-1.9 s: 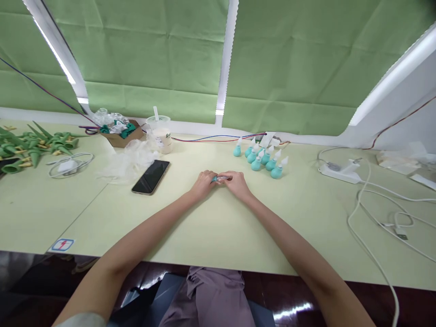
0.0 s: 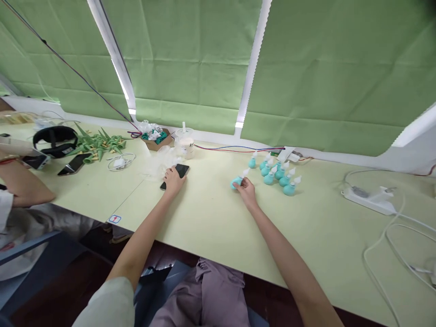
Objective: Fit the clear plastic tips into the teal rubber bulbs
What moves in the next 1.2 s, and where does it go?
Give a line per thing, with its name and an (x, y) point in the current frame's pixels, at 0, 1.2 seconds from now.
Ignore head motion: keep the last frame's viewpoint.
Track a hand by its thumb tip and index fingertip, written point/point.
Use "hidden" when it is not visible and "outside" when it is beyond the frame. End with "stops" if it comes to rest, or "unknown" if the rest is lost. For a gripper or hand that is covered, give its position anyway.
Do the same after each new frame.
black smartphone: (175, 177) (185, 184)
left hand: (185, 176)/(175, 167) (191, 189)/(180, 178)

